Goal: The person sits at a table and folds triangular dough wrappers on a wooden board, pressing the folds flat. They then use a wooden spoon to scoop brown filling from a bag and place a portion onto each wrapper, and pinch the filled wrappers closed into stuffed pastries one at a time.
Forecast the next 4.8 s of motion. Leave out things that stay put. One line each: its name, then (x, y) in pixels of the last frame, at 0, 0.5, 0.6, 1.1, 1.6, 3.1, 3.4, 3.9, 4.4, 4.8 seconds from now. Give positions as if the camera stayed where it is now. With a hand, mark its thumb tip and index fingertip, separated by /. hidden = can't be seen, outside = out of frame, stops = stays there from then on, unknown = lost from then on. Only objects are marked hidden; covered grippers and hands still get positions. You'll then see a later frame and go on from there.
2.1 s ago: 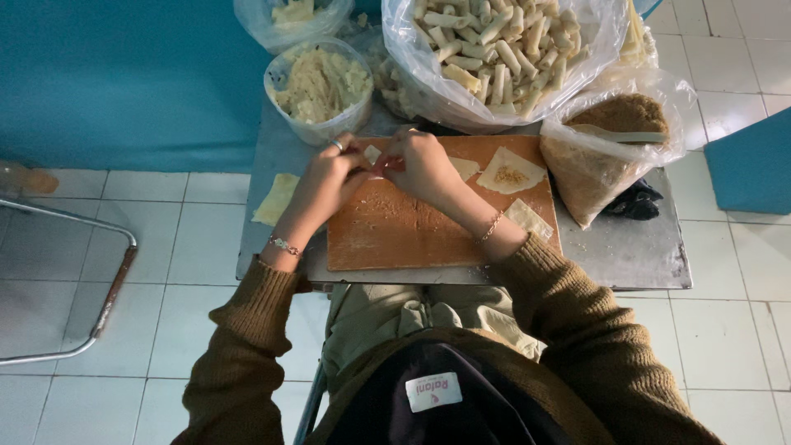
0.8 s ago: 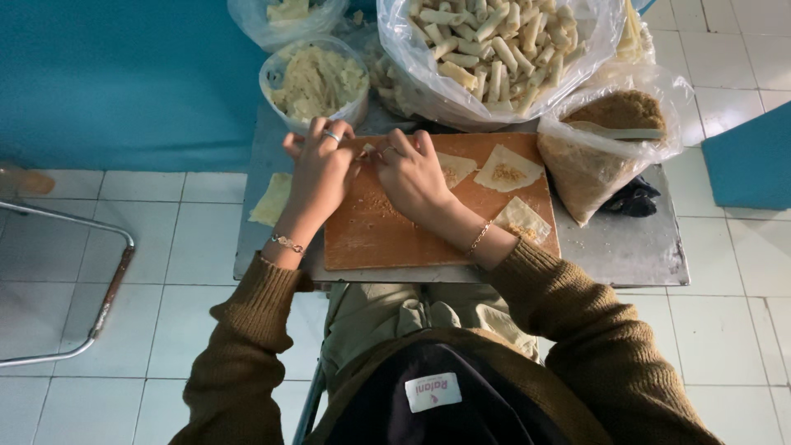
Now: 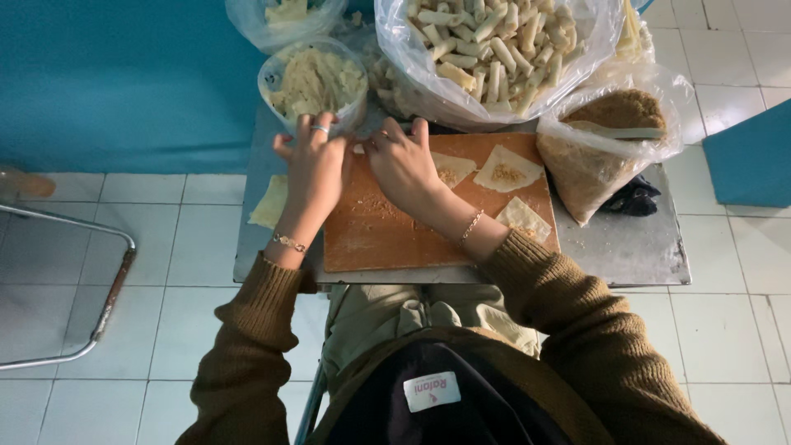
left hand: (344, 152)/(349, 149) (326, 177)/(333, 162) (328, 182)/(334, 168) (370, 186)/(371, 177) (408, 188)/(392, 183) (427, 162)/(428, 135) (420, 167)/(426, 133) (423, 181)/(427, 175) (433, 177)/(419, 172) (425, 167)/(417, 159)
right hand: (379, 160)/(372, 146) (384, 150)/(370, 137) (379, 147)/(367, 133) (464, 75)/(460, 67) (526, 124)/(517, 108) (445, 160)/(446, 133) (446, 168)/(436, 135) (453, 175)/(440, 138) (445, 169)/(440, 158) (439, 164)/(436, 155)

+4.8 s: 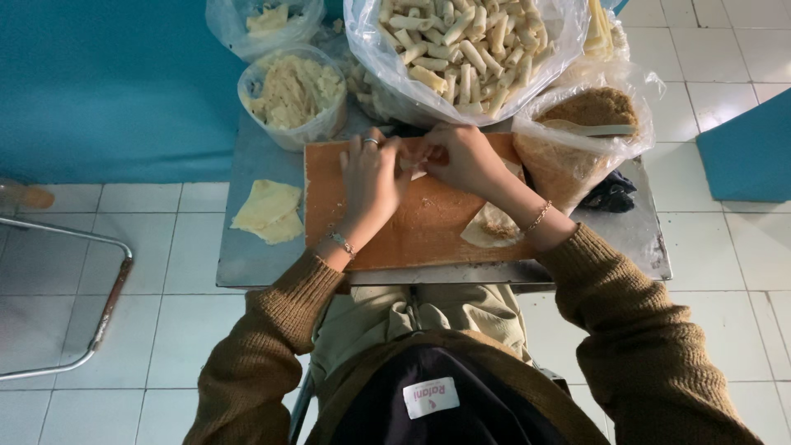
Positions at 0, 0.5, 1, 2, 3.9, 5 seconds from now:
filled dough wrapper: (415, 168) (415, 166) (409, 160) (405, 156) hidden hidden
left hand: (411, 169)/(403, 162) (405, 174)/(411, 162) (403, 178)/(408, 168) (384, 173)/(385, 175) outside (423, 149)/(438, 111)
right hand: (425, 166)/(421, 157) (428, 179)/(422, 169) (427, 172)/(419, 162) (432, 161)/(404, 145) unknown

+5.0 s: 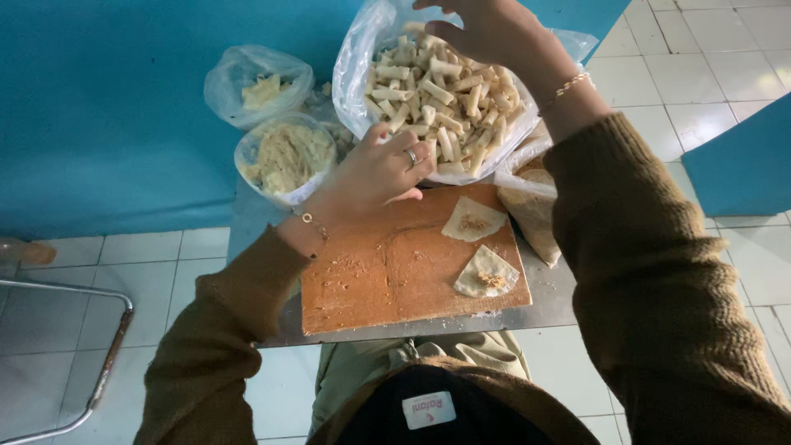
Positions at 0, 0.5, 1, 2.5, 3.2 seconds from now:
large plastic bag of rolled pastries: (438, 96) (436, 74) (432, 97) (417, 109) (417, 109)
left hand: (414, 196)/(424, 161) (412, 104)/(417, 101) (409, 170)/(412, 162) (488, 288)/(492, 263) (481, 279)/(482, 271)
right hand: (426, 31)/(420, 8) (519, 18)/(538, 25) unknown

